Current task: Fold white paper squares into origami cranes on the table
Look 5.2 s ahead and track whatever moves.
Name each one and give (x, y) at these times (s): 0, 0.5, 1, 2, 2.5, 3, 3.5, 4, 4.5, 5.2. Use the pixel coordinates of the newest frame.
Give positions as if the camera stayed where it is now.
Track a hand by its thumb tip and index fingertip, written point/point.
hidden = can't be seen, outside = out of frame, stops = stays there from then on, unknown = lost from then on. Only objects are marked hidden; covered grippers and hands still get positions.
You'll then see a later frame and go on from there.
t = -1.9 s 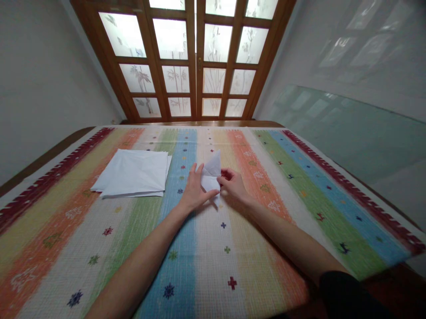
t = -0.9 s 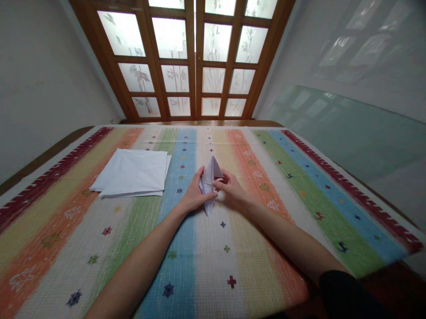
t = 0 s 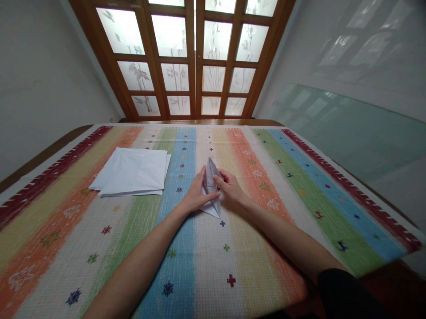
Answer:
left hand: (219, 195)/(207, 166) (220, 199)/(209, 166) (208, 176)/(196, 168) (210, 189)/(209, 170) (196, 186)/(205, 174) unknown
right hand: (212, 177)/(209, 177) (214, 180)/(213, 172) (218, 177)/(226, 160) (216, 183)/(212, 173) (218, 183)/(209, 178) (218, 205)/(214, 190) (219, 205)/(221, 197) (209, 203)/(206, 200) (222, 188)/(218, 190) (222, 185)/(217, 186)

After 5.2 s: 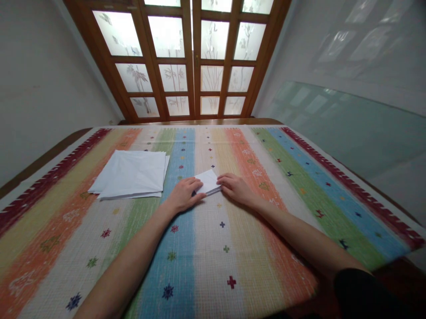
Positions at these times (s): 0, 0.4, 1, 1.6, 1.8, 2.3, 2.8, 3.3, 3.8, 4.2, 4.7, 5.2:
folded white origami paper: (208, 183) (205, 182) (200, 183) (200, 179) (200, 182) stops
left hand: (203, 195)/(204, 187) (205, 194)/(202, 177) (205, 203)/(198, 171) (202, 191)/(193, 166) (202, 185)/(192, 166) (193, 185)/(192, 168) (199, 194)/(195, 172) (198, 187)/(195, 173) (198, 184)/(195, 175) (200, 184)/(196, 171) (198, 193)/(198, 186) (191, 183)/(192, 176)
right hand: (222, 186)/(216, 187) (214, 178)/(212, 180) (205, 193)/(198, 186) (205, 193)/(195, 184) (210, 193)/(201, 187) (213, 196)/(205, 194) (209, 195)/(210, 192) (209, 188)/(211, 191) stops

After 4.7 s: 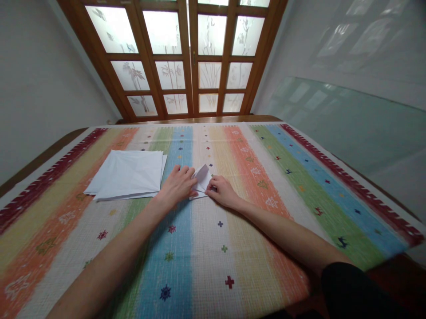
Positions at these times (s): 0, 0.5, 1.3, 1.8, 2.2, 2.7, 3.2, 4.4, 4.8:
folded white origami paper: (202, 181) (199, 182) (199, 181) (199, 181) (198, 180) (199, 179) (207, 196) (207, 191) (207, 188)
left hand: (196, 193)/(195, 185) (188, 182)/(190, 175) (191, 174)/(190, 171) (190, 173)/(193, 151) (190, 169)/(188, 166) (192, 164)/(192, 164) (205, 171)/(203, 177) (203, 175)/(204, 179) (201, 176)/(204, 176)
right hand: (206, 191)/(208, 193) (206, 190)/(208, 192) (207, 190)/(209, 193) (207, 189)/(209, 193) (208, 189)/(209, 193) (207, 190)/(208, 193) (201, 168)/(201, 165) (206, 160)/(208, 165) (208, 158)/(209, 164)

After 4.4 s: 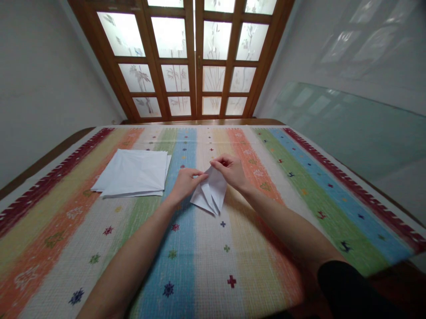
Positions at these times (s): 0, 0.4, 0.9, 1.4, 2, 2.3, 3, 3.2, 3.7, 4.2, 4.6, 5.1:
folded white origami paper: (210, 191) (211, 188) (208, 187) (206, 187) (202, 187) (203, 183) (194, 190) (203, 186) (204, 187) (206, 187) (206, 180) (207, 181)
left hand: (207, 176)/(207, 179) (204, 177)/(207, 177) (202, 178)/(201, 168) (199, 182)/(198, 178) (197, 178)/(196, 180) (200, 180)/(198, 178) (192, 195)/(197, 180) (201, 192)/(204, 177) (199, 205)/(199, 181) (204, 203)/(203, 196) (212, 201)/(210, 195) (205, 208)/(206, 190)
right hand: (210, 161)/(212, 166) (212, 159)/(213, 164) (212, 162)/(212, 167) (209, 165)/(208, 170) (203, 171)/(203, 170) (210, 179)/(206, 169) (201, 206)/(197, 179) (213, 190)/(205, 178) (218, 193)/(210, 189) (221, 192)/(213, 181) (216, 195)/(205, 189) (218, 191)/(216, 189)

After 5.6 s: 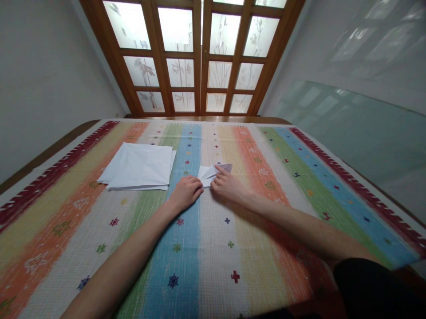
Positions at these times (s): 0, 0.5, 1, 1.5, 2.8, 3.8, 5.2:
folded white origami paper: (210, 175) (209, 172) (214, 176) (213, 175) (212, 194) (212, 197) (210, 198)
left hand: (203, 191)/(204, 190) (201, 182)/(198, 183) (205, 183)/(214, 175) (205, 185)/(215, 179) (208, 170)/(209, 173) (209, 171)/(210, 174) (212, 172)/(211, 175)
right hand: (213, 185)/(214, 186) (208, 179)/(208, 180) (224, 175)/(220, 174) (216, 168)/(213, 163) (214, 168)/(213, 174) (209, 174)/(214, 178) (211, 172)/(213, 171)

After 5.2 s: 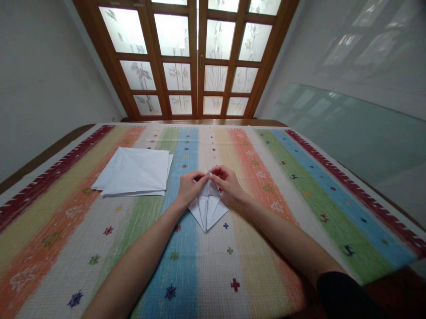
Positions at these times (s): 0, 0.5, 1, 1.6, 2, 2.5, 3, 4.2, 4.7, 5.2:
folded white origami paper: (208, 203) (207, 199) (205, 201) (207, 204) (208, 202) (209, 197) (212, 184) (214, 190) (209, 187) (211, 183)
left hand: (210, 176)/(209, 179) (206, 174)/(207, 172) (202, 169)/(207, 182) (204, 207)/(206, 190) (211, 224)/(201, 188) (212, 215)/(202, 182) (197, 189)/(201, 174) (212, 193)/(208, 173) (216, 205)/(203, 171) (214, 191)/(203, 170)
right hand: (209, 176)/(211, 175) (209, 182)/(213, 185) (212, 194)/(209, 195) (220, 206)/(208, 202) (223, 202)/(216, 199) (213, 193)/(211, 185) (212, 198)/(208, 195) (219, 191)/(217, 192) unknown

